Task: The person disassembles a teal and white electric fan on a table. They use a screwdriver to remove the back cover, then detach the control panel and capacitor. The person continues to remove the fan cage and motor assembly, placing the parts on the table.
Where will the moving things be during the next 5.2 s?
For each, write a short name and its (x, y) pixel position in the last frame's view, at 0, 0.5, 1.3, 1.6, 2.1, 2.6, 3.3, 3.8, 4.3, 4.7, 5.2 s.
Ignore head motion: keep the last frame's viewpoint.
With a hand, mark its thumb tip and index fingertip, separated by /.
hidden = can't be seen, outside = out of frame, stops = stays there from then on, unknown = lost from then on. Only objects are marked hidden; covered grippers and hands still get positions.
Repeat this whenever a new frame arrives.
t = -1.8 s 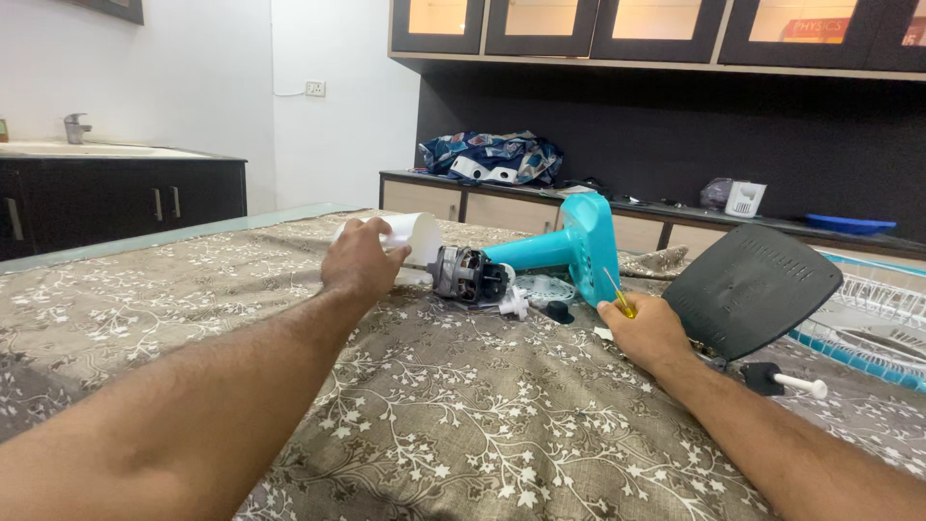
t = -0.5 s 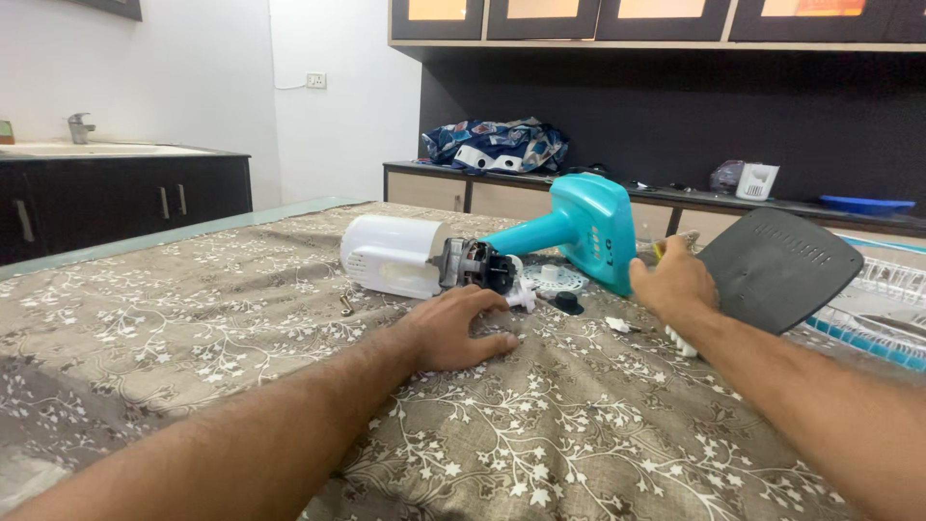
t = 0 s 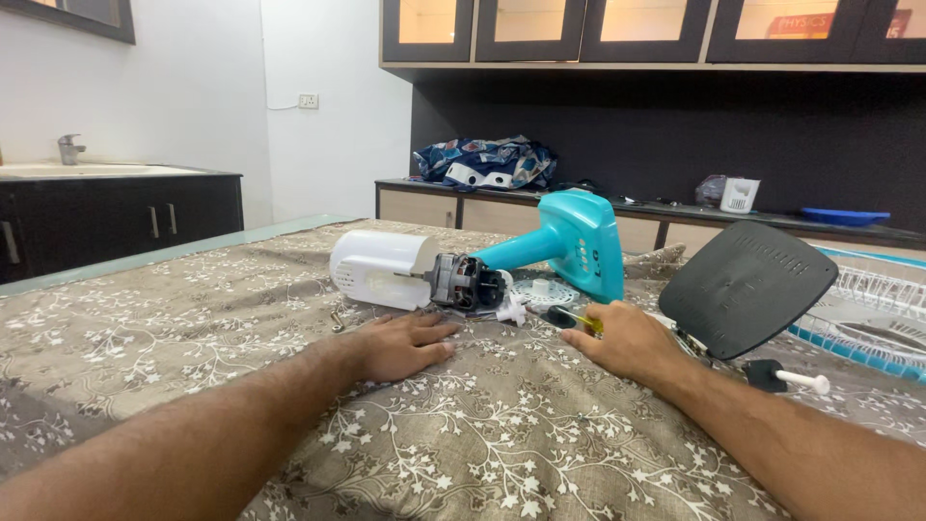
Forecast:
yellow-handled screwdriver: (587, 323) (566, 324) (576, 327) (580, 325) (579, 324) (581, 324) (584, 312) (578, 315) (614, 265) (832, 234) (882, 323)
left hand: (454, 346)/(456, 324) (465, 331)/(459, 328) (452, 327)/(447, 328) (457, 310)/(467, 261) (457, 316)/(471, 254) (445, 286)/(465, 248) (521, 312)/(521, 268) (436, 304)/(448, 256) (459, 264)/(463, 241) (497, 280)/(501, 270) (496, 285)/(500, 277)
right hand: (562, 336)/(590, 338) (561, 337)/(579, 334) (570, 340)/(589, 343) (569, 339)/(583, 336) (567, 341)/(583, 338) (568, 342)/(584, 338) (569, 316)/(574, 316) (565, 323)/(575, 326) (593, 272)/(603, 283) (819, 262)/(870, 280) (877, 337)/(917, 355)

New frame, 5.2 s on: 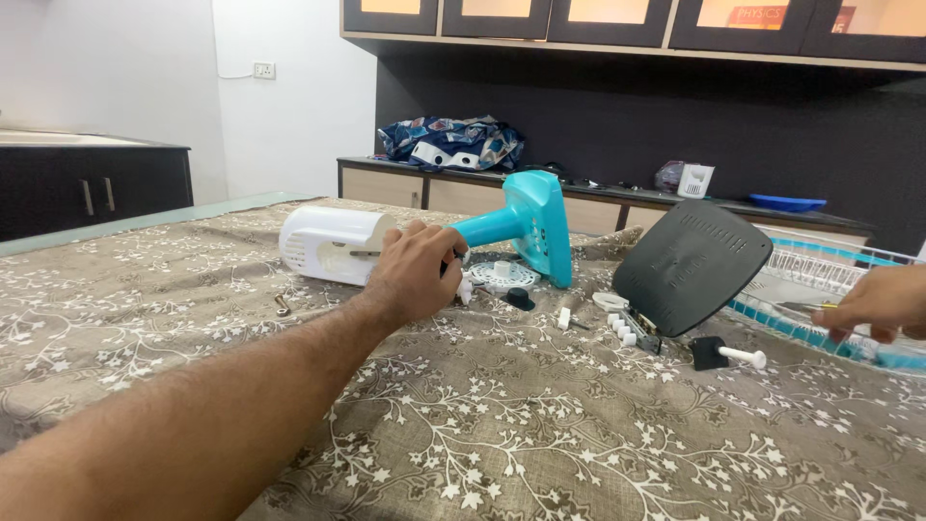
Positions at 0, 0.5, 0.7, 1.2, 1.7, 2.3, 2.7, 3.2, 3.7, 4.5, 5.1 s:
yellow-handled screwdriver: (822, 307) (801, 307) (786, 296) (855, 163) (810, 63) (557, 294) (566, 317) (583, 291) (575, 297) (563, 296) (561, 277)
metal fan motor: (438, 259) (436, 258) (437, 259) (427, 253) stops
teal fan cage rim ring: (810, 336) (827, 333) (813, 294) (784, 165) (717, 106) (622, 240) (628, 252) (617, 246) (605, 260) (595, 256) (608, 272)
white wire fan grille: (831, 294) (831, 294) (830, 275) (814, 217) (795, 259) stops
left hand: (455, 267)/(459, 259) (454, 272)/(460, 260) (454, 271)/(461, 259) (450, 274)/(458, 263) (455, 271)/(461, 261) (452, 184)/(447, 203) (510, 270)/(519, 285) (501, 255)/(508, 277) (498, 262)/(511, 281) (495, 270)/(499, 293) (503, 277)/(502, 297)
right hand: (817, 320)/(851, 337) (805, 331)/(824, 334) (797, 298)/(822, 326) (849, 171)/(848, 211) (814, 85)/(818, 126) (525, 298)/(535, 286) (543, 291)/(532, 271) (566, 302)/(573, 317) (558, 304)/(570, 315) (551, 306)/(566, 312) (550, 294)/(561, 303)

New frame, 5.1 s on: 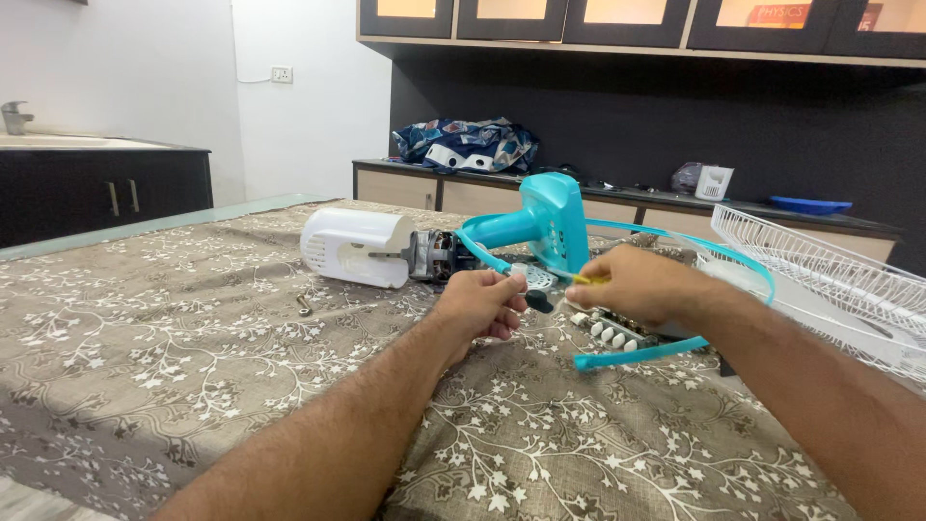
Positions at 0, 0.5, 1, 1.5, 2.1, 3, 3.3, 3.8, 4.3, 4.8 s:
yellow-handled screwdriver: (579, 279) (519, 259) (516, 264) (510, 255) (510, 267) (492, 258) (501, 263) (508, 258) (508, 266) (509, 270)
left hand: (519, 279)/(519, 299) (530, 295)/(532, 314) (516, 291)/(521, 307) (511, 282)/(514, 300) (492, 278)/(497, 306) (490, 275)/(490, 296) (494, 275)/(492, 297) (486, 264)/(489, 296) (497, 277)/(492, 300) (493, 283)/(488, 303)
right hand: (568, 297)/(578, 306) (511, 268)/(512, 286) (507, 270)/(509, 290) (501, 259)/(500, 281) (498, 274)/(505, 287) (497, 265)/(495, 294) (500, 267)/(497, 289) (501, 263)/(497, 287) (504, 272)/(498, 290) (503, 278)/(497, 294)

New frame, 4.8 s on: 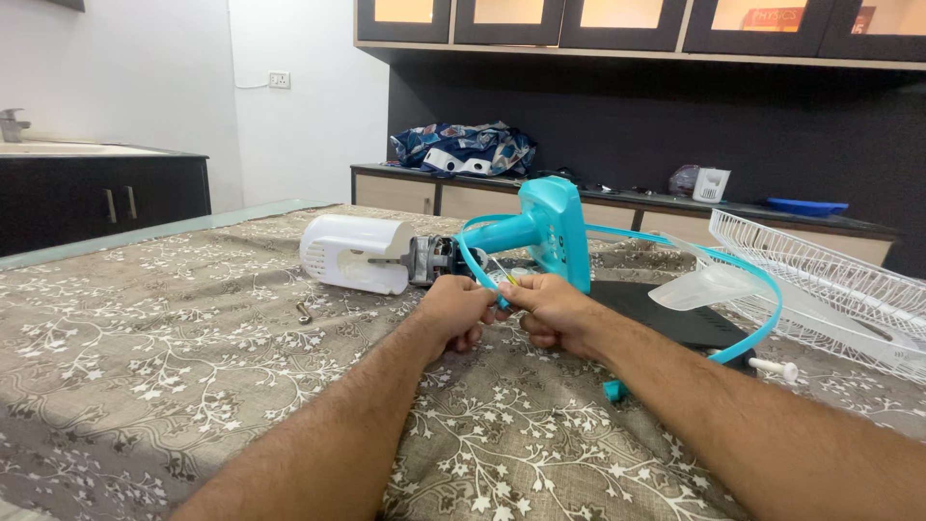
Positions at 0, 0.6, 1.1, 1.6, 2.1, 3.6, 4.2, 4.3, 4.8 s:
yellow-handled screwdriver: (509, 276) (516, 274) (535, 303) (607, 367) (587, 310) (577, 323) (558, 311) (558, 311) (597, 282)
metal fan motor: (435, 259) (435, 259) (435, 259) (447, 262) (444, 262) (467, 281) (485, 300) (485, 301) (495, 307)
teal fan cage rim ring: (624, 285) (624, 286) (632, 289) (632, 289) (642, 271) (670, 295) stops
left hand: (493, 290)/(488, 310) (481, 288)/(469, 290) (480, 268)/(464, 260) (445, 270)/(393, 244) (457, 268)/(395, 253) (488, 304)/(420, 277) (510, 336)/(436, 286) (506, 332)/(435, 286) (504, 353)/(482, 267)
right hand: (503, 284)/(498, 300) (506, 281)/(512, 305) (522, 321)/(544, 333) (632, 435)/(619, 384) (585, 334)/(600, 309) (542, 282)/(522, 313) (533, 331)/(544, 351) (533, 332)/(546, 352) (587, 295)/(575, 300)

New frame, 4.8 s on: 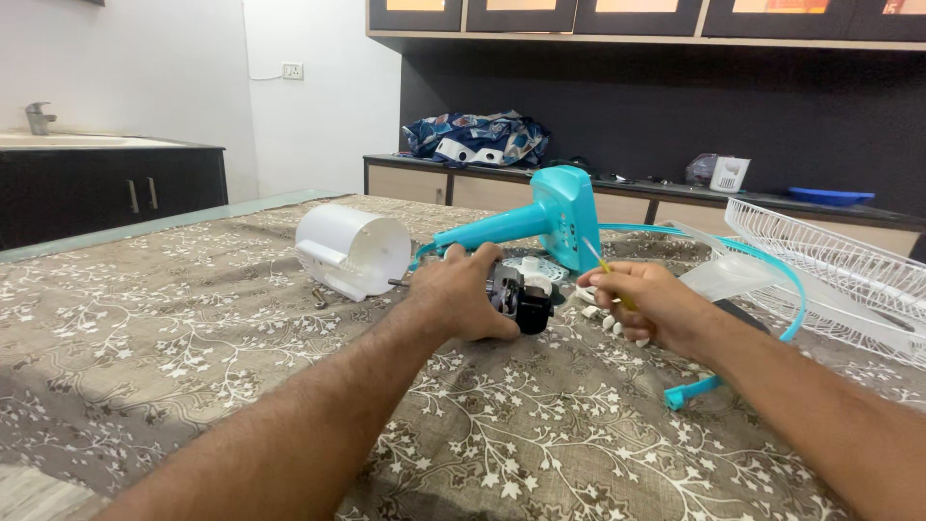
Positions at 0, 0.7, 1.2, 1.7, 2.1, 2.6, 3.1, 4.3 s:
yellow-handled screwdriver: (606, 269) (678, 251) (745, 298) (744, 321) (737, 293) (702, 232) (647, 275) (662, 273)
metal fan motor: (503, 294) (481, 288) stops
teal fan cage rim ring: (677, 282) (677, 282) (677, 282) (677, 282) (697, 272) (653, 258) (627, 273) (631, 276)
black gearbox cover with white knob: (778, 354) (778, 354) (778, 354) (754, 346) (741, 326) (688, 258) (637, 298) (656, 292)
left hand: (512, 339)/(491, 255) (488, 321)/(466, 246) (494, 318)/(465, 245) (495, 318)/(465, 244) (497, 317)/(469, 246) (499, 313)/(459, 249) (543, 276)/(524, 271) (609, 367)/(619, 362)
right hand: (596, 282)/(585, 287) (675, 265)/(682, 286) (751, 325)/(758, 323) (762, 363)/(750, 354) (751, 339)/(751, 331) (698, 259)/(687, 258) (638, 305)/(634, 305) (658, 300)/(659, 303)

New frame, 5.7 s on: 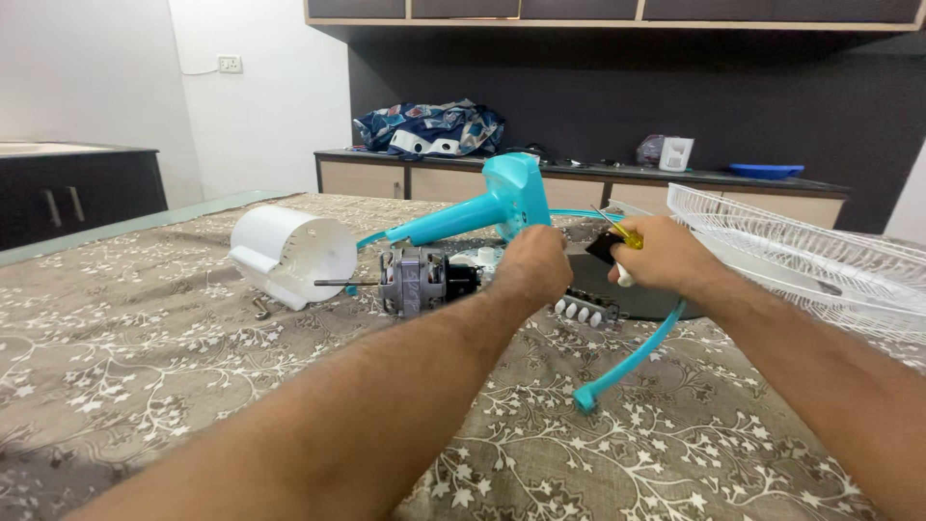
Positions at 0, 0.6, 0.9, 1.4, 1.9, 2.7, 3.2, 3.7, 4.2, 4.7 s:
yellow-handled screwdriver: (624, 233) (552, 287) (541, 299) (532, 290) (514, 288) (507, 271) (506, 270) (486, 272) (502, 263) (494, 263)
black gearbox cover with white knob: (609, 253) (525, 305) (515, 313) (508, 306) (502, 317) (488, 297) (487, 297) (480, 302) (481, 286) (478, 291)
small white plastic gear: hidden (484, 273) (491, 280) (492, 290) (481, 298) hidden hidden hidden hidden hidden
left hand: (557, 261)/(560, 260) (479, 278)/(474, 263) (489, 292)/(480, 271) (493, 277)/(494, 275) (432, 312)/(427, 236) (438, 306)/(420, 250) (440, 309)/(417, 248) (444, 310)/(416, 248) (446, 312)/(419, 247) (464, 284)/(438, 242)
right hand: (614, 251)/(605, 250) (532, 303)/(512, 307) (527, 314)/(506, 318) (521, 304)/(509, 310) (501, 314)/(490, 317) (489, 293)/(491, 287) (486, 292)/(495, 283) (482, 299)/(475, 289) (483, 283)/(493, 276) (472, 279)/(483, 290)

